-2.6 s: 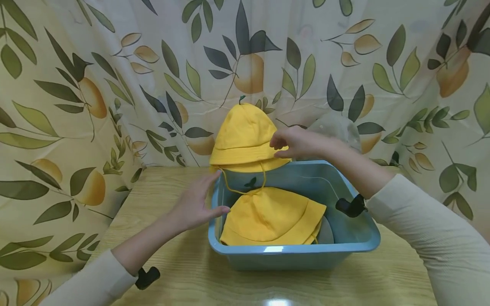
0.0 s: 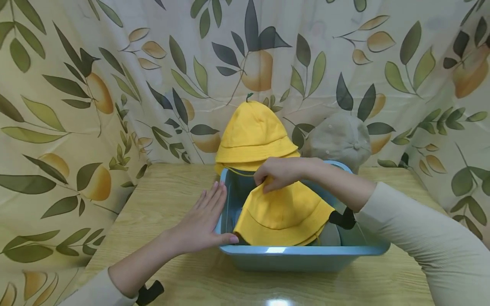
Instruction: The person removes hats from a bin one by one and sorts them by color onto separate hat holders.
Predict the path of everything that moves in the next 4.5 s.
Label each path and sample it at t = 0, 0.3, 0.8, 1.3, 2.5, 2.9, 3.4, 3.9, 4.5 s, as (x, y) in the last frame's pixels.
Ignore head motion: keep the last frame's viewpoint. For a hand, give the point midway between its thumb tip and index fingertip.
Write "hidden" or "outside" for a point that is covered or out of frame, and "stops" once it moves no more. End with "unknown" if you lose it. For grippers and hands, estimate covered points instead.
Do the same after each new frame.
yellow bucket hat: (283, 212) (292, 210) (290, 202) (285, 187) (277, 165) (270, 160) (266, 167) (271, 170) (279, 173)
left hand: (241, 211) (241, 211) (241, 211) (259, 195) (256, 161) (252, 158) (235, 151) (224, 155) (233, 180)
right hand: (274, 190) (285, 183) (291, 172) (300, 149) (276, 126) (273, 138) (298, 156) (331, 168) (340, 160)

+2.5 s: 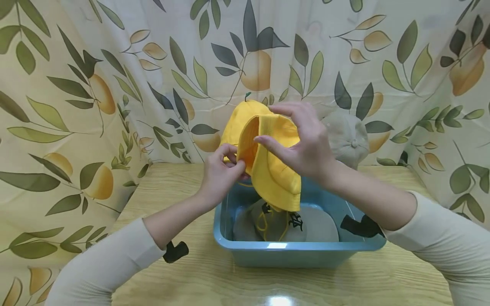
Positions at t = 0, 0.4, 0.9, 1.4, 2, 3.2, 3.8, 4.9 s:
yellow bucket hat: (274, 163) (267, 159) (264, 165) (269, 168) (278, 171) (248, 95) (200, 76) (237, 75)
left hand: (254, 160) (250, 156) (233, 150) (222, 153) (232, 178) (187, 125) (155, 117) (206, 107)
right hand: (272, 125) (270, 137) (294, 154) (327, 166) (336, 157) (331, 115) (280, 91) (294, 83)

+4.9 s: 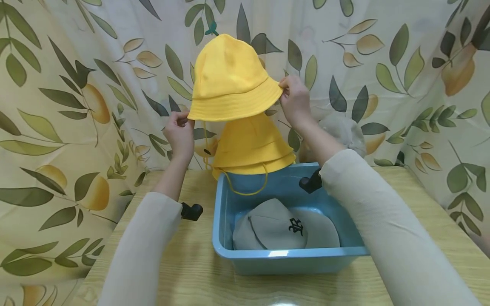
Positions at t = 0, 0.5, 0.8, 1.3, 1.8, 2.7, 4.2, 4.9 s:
yellow bucket hat: (231, 81) (245, 104) (248, 118) (253, 133) stops
left hand: (202, 113) (214, 132) (217, 143) (224, 157) (224, 161) (238, 180) unknown
right hand: (289, 87) (298, 110) (302, 127) (306, 143) (303, 144) (305, 138) (261, 175) (266, 208)

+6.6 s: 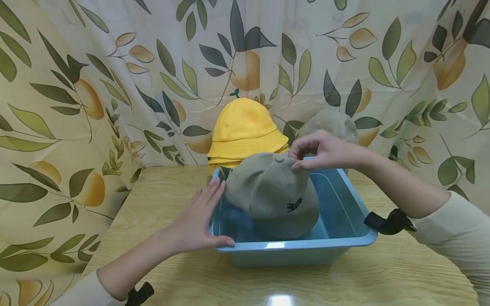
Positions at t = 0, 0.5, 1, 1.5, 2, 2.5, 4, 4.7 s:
gray baseball cap with black letter R: (276, 193) (273, 164) (282, 166) (285, 166) (291, 134) (294, 107) (335, 93) (330, 124)
left hand: (240, 211) (259, 206) (262, 201) (259, 188) (258, 153) (265, 127) (319, 121) (321, 152)
right hand: (303, 167) (310, 132) (319, 124) (321, 123) (334, 111) (347, 111) (376, 116) (369, 148)

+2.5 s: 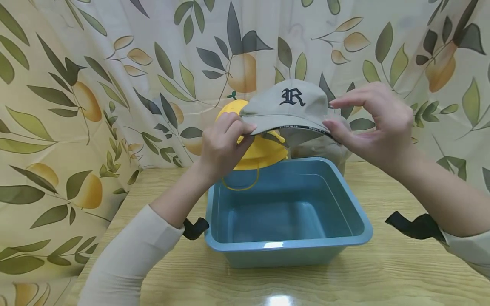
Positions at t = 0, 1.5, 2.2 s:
gray baseball cap with black letter R: (289, 108) (329, 95) (326, 126)
left hand: (261, 128) (314, 123) (317, 153)
right hand: (340, 112) (370, 117) (364, 149)

